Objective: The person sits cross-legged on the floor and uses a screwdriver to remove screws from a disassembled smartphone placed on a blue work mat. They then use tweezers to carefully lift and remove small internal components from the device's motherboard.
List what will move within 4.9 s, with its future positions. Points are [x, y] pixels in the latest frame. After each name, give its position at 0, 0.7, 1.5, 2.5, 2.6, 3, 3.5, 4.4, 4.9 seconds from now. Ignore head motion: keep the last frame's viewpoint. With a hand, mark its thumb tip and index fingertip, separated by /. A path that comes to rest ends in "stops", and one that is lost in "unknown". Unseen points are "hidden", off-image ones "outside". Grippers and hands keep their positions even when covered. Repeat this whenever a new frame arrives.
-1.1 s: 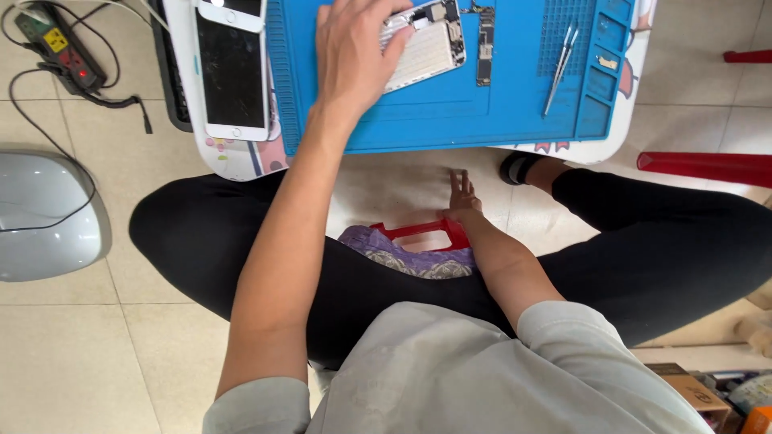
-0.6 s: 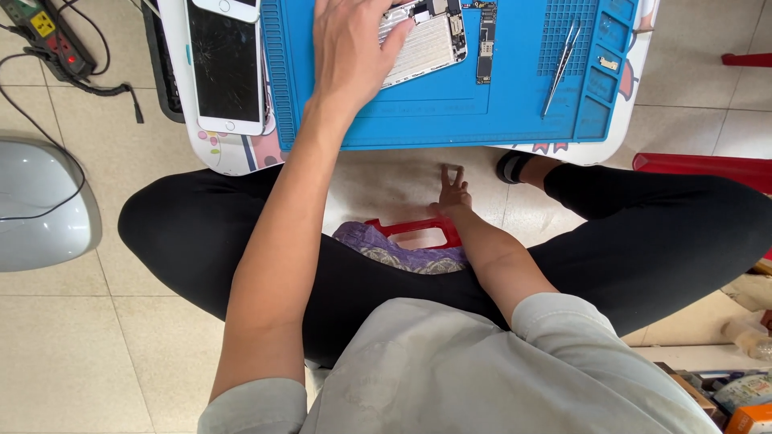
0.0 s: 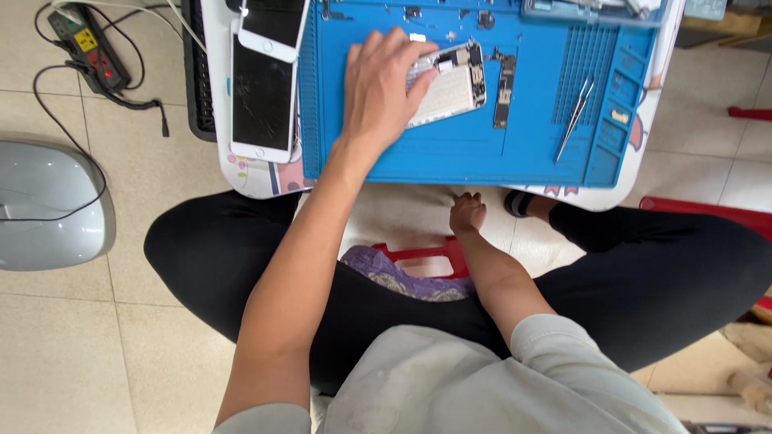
opened silver phone chassis: [432, 87] [432, 87] [432, 87] [417, 105] [419, 106] [412, 110] stops
tiny metal phone part: [456, 197] hidden hidden hidden hidden hidden [445, 114] [442, 104] [437, 103]
left hand: [437, 71]/[433, 48] [426, 76]/[427, 58] [425, 77]/[425, 58] [418, 89]/[421, 75] [415, 93]/[420, 78] [419, 104]/[428, 81] [436, 117]/[442, 123] [434, 107]/[438, 114] [430, 103]/[432, 108]
right hand: [458, 207]/[458, 202] [460, 201]/[460, 204] [435, 202]/[438, 202] [404, 271]/[413, 258] [426, 250]/[436, 240] [491, 104]/[485, 120] [451, 114]/[449, 124] [448, 105]/[447, 113] [446, 117]/[436, 108]

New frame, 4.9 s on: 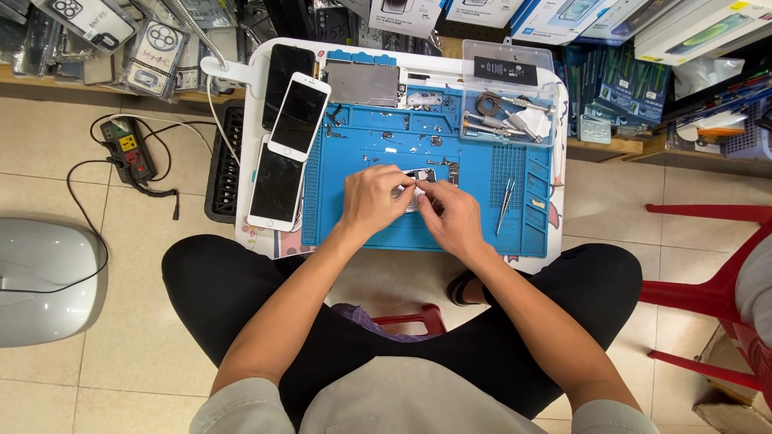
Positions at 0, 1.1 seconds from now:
left hand: [410, 184]/[412, 188] [387, 163]/[378, 175]
right hand: [422, 193]/[415, 187] [506, 174]/[494, 167]

